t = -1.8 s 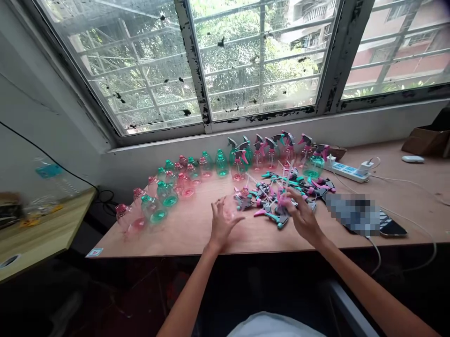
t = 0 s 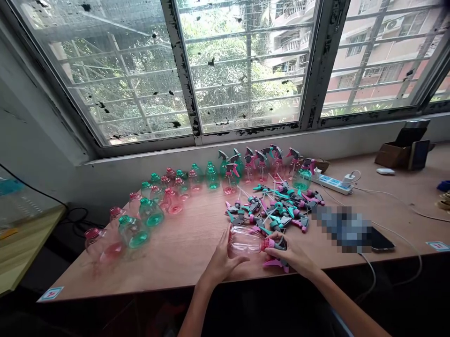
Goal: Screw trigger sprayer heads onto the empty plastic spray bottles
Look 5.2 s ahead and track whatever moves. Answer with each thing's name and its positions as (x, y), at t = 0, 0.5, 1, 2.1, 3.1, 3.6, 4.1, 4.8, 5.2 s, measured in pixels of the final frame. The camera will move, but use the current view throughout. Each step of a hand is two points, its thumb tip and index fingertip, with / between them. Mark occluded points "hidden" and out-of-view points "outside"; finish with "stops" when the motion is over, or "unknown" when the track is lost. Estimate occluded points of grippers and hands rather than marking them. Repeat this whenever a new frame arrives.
left hand: (247, 256)/(234, 223) (246, 252)/(235, 224) (244, 249)/(234, 224) (239, 246)/(236, 228) (236, 243)/(231, 229) (242, 254)/(224, 225) (243, 255)/(228, 225) (241, 252)/(226, 225) (239, 249)/(230, 227)
right hand: (266, 250)/(268, 244) (269, 242)/(270, 243) (269, 242)/(271, 240) (269, 241)/(272, 240) (266, 232)/(268, 235) (265, 240)/(267, 240) stops

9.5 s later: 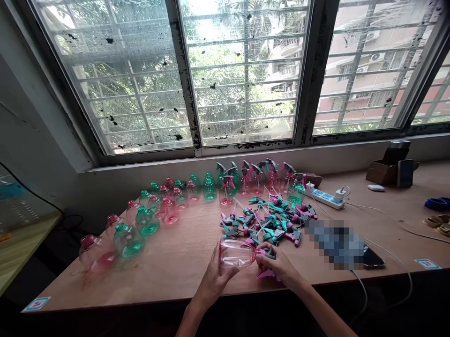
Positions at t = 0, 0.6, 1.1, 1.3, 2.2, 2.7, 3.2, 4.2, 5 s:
left hand: (237, 267)/(222, 236) (237, 267)/(224, 236) (237, 270)/(220, 236) (237, 269)/(221, 237) (235, 268)/(222, 237) (236, 267)/(222, 237) (231, 259)/(223, 237) (231, 262)/(225, 239) (235, 267)/(221, 235)

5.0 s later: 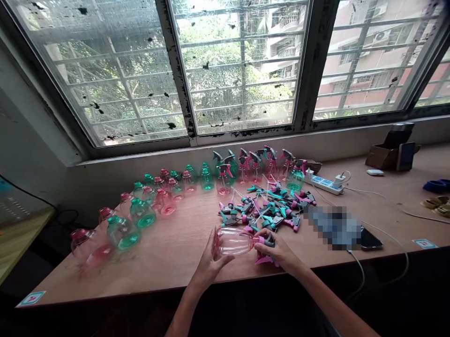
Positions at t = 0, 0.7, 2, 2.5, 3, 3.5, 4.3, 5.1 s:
left hand: (233, 255)/(218, 224) (232, 256)/(219, 224) (230, 262)/(222, 233) (234, 264)/(220, 225) (235, 261)/(218, 224) (233, 258)/(218, 226) (229, 247)/(222, 229) (227, 255)/(221, 238)

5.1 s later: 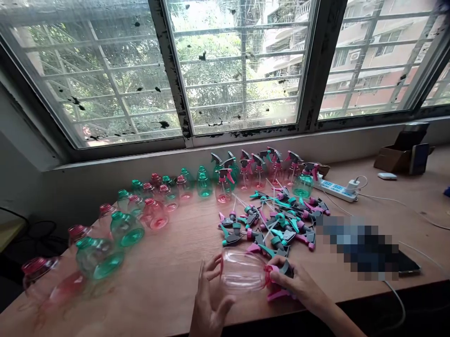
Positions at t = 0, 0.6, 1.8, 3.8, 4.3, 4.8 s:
pink translucent spray bottle: (244, 271) (239, 276) (253, 232) (247, 189) stops
pink and grey trigger sprayer head: (282, 277) (282, 299) (300, 241) (247, 173) stops
left hand: (234, 292)/(225, 266) (221, 288)/(221, 262) (242, 247)/(236, 222) (176, 214)/(167, 201) (174, 226)/(168, 211) (116, 233)/(94, 222)
right hand: (270, 271)/(270, 275) (267, 301)/(265, 285) (288, 242)/(287, 233) unknown

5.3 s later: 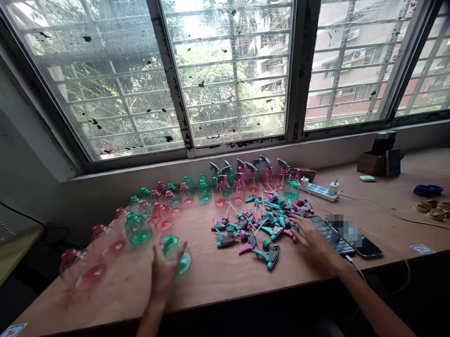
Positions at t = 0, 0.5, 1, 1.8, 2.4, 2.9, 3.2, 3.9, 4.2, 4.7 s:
green translucent spray bottle: (176, 256) (229, 247) (231, 254) (231, 251) (232, 250) (236, 246) (238, 243) stops
teal and grey trigger sprayer head: hidden (281, 215) (294, 200) (285, 200) (264, 252) (268, 261) (271, 259) stops
left hand: (185, 243)/(167, 234) (237, 269)/(219, 246) (235, 271)/(222, 242) (236, 268)/(221, 237) (231, 262)/(218, 234) (228, 257)/(224, 239) (227, 256)/(224, 241) (233, 262)/(229, 246) (230, 260)/(226, 243) (232, 261)/(224, 240)
right hand: (293, 230)/(287, 220) (273, 215)/(274, 210) (290, 202)/(289, 192) (282, 203)/(281, 191) (258, 250)/(256, 241) (260, 259)/(259, 251) (261, 251)/(262, 250) (261, 256)/(263, 249) (264, 252)/(263, 247) (262, 256)/(263, 250)

